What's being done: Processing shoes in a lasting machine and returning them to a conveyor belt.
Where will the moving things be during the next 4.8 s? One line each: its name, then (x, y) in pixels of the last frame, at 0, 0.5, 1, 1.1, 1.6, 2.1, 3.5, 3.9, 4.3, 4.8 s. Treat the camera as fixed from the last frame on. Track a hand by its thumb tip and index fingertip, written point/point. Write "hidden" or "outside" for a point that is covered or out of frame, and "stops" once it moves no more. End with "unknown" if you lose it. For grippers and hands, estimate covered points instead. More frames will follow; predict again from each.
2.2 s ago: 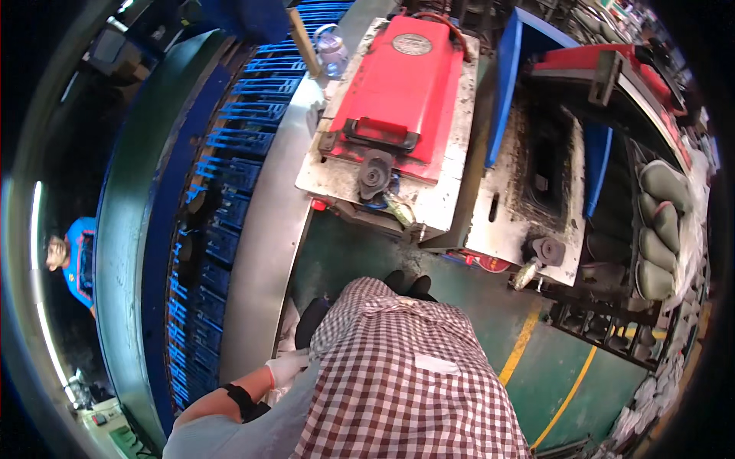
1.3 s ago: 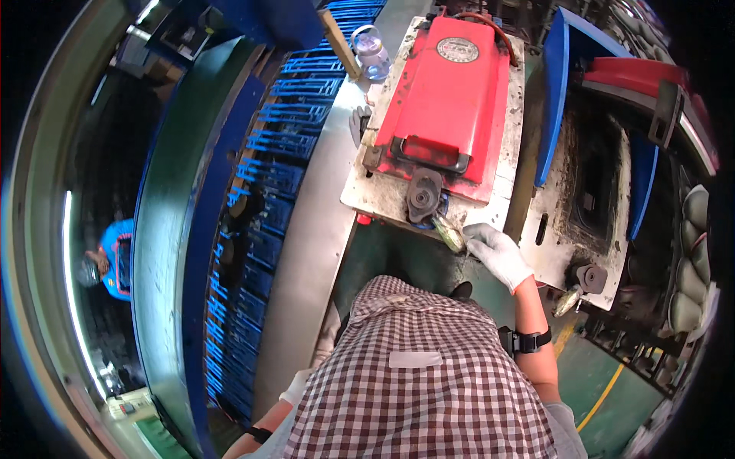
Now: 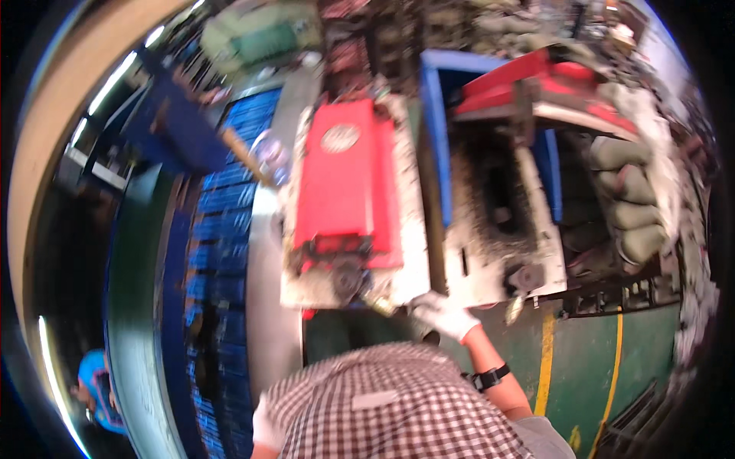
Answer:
red machine lid with black handle: (345, 184) (345, 184) (345, 184) (345, 184) (345, 184) (351, 188) (276, 133) stops
metal latch with gold taped lever: (363, 291) (362, 296) (361, 293) (362, 292) (365, 290) (370, 299) (341, 301) stops
left hand: (278, 390)/(292, 382) (299, 332)/(311, 327) (300, 322)/(311, 317) (301, 322)/(311, 317) (269, 330)/(261, 319) (370, 263)/(355, 261) (305, 257)/(295, 231) (264, 317)/(268, 318) (320, 315)/(321, 323) (321, 320)/(317, 329)

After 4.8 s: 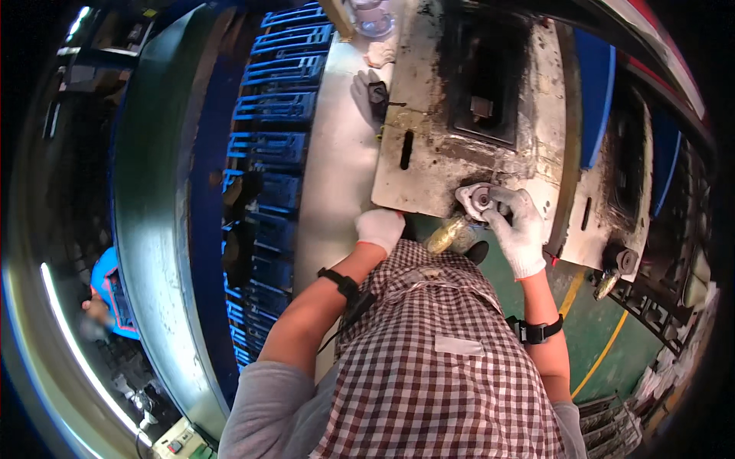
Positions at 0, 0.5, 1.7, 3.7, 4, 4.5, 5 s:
metal latch with gold taped lever: (463, 218) (463, 218) (463, 218) (463, 218) (463, 218) (461, 216) (492, 217)
black shoe on green last: (241, 192) (251, 186) (405, 135) hidden hidden hidden hidden
left hand: (400, 216)/(391, 224) (256, 182)/(265, 181) (365, 163)/(393, 133) (507, 177)/(488, 162) stops
right hand: (490, 214)/(495, 195) (500, 215)/(503, 194) (430, 179)/(442, 128) (528, 376)/(546, 344) (506, 319)/(505, 296) (446, 236)/(426, 225) (508, 236)/(504, 234)

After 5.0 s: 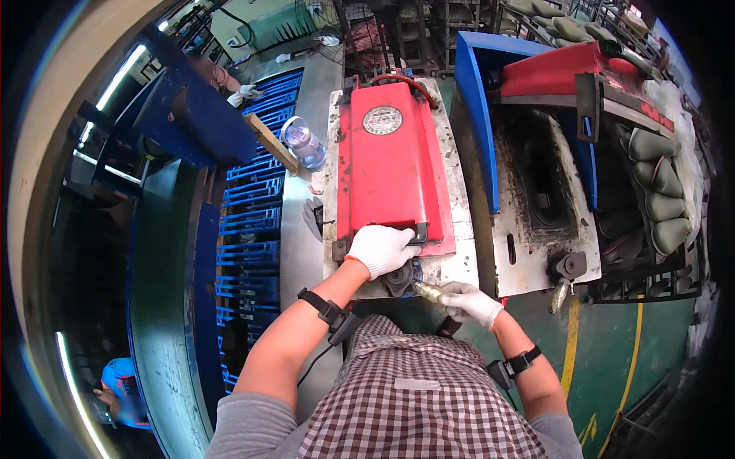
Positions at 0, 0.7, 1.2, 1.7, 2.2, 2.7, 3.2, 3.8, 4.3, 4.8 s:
black shoe on green last: hidden hidden hidden (244, 329) (217, 334) (250, 324) (489, 243) (554, 182) (553, 186) (551, 168)
left hand: (418, 249)/(399, 243) (416, 244)/(403, 239) (239, 268)/(235, 258) (232, 336)/(244, 336) (224, 350)/(236, 355) (235, 332)/(249, 318) (472, 306)/(462, 266) (489, 297)/(500, 304) (498, 297)/(504, 300) (508, 312)/(506, 312)
right hand: (441, 296)/(441, 296) (555, 277)/(569, 269) (567, 274)/(582, 267) (573, 276)/(587, 269) (564, 280)/(580, 274) (561, 283)/(577, 271) (501, 288)/(519, 239) (559, 185)/(567, 167) (559, 195)/(567, 178) (551, 186)/(565, 168)

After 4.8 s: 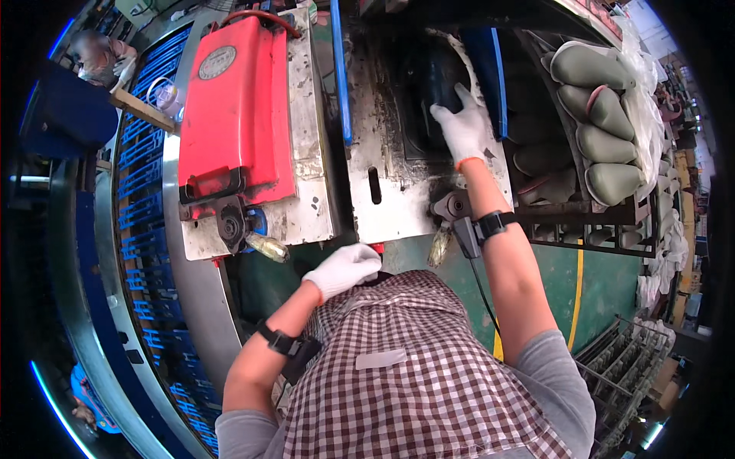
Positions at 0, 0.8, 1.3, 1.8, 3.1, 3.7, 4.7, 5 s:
red machine lid with black handle: hidden outside (460, 63) (432, 83) stops
metal latch with gold taped lever: (446, 226) (446, 226) (446, 226) (453, 229) (457, 208) stops
right hand: (434, 107)/(458, 86) (433, 129)/(457, 105) (455, 244)/(444, 242) (449, 237)/(431, 234) (476, 181)/(479, 192) (480, 183)/(484, 190) stops

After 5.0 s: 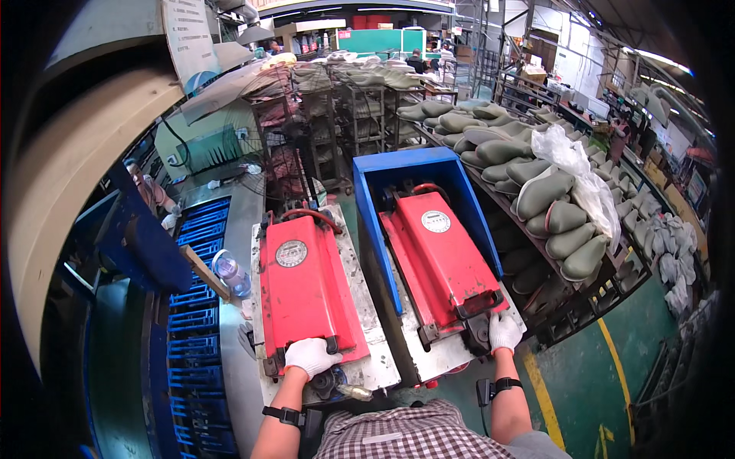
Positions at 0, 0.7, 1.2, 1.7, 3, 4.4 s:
left hand: (343, 359)/(324, 356) (475, 358)/(463, 347) (412, 443)/(403, 429) (303, 362)/(294, 355) (342, 353)/(324, 357) (342, 355)/(325, 359)
right hand: (494, 314)/(498, 319) (481, 329)/(473, 337) (507, 310)/(513, 312) (508, 309)/(509, 308) (339, 393)/(346, 394) (338, 393)/(350, 395)

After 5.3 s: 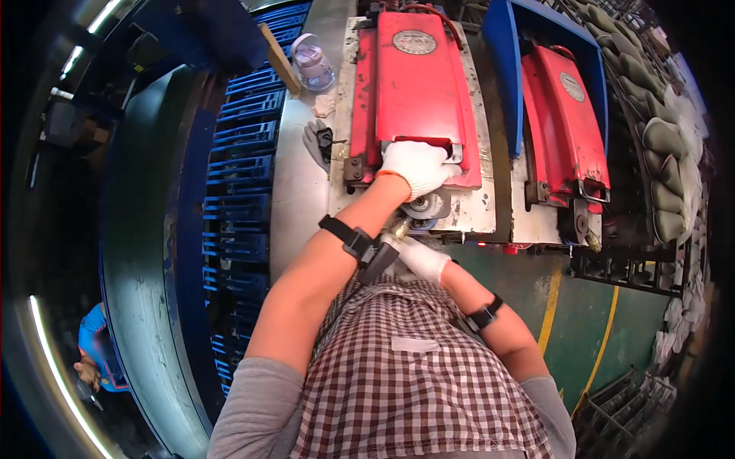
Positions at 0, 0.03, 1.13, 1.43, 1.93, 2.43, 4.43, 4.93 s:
red machine lid with black handle: (416, 98) (415, 95) (441, 23) (441, 23) (441, 23) hidden (424, 91) (415, 99)
black shoe on green last: hidden hidden (355, 121) (266, 169) (222, 178) stops
left hand: (458, 171)/(432, 170) (456, 169)/(432, 167) (332, 176)/(339, 162) (283, 199)/(287, 193) (239, 197)/(215, 195) (196, 306)/(200, 307) (463, 125)/(443, 126) (443, 178)/(426, 172)
right hand: (384, 238)/(382, 247) (386, 239)/(386, 249) (397, 153)/(394, 136) (399, 197)/(404, 166) (406, 200)/(403, 180) (412, 191)/(408, 178) (428, 250)/(424, 247) (398, 234)/(379, 237)

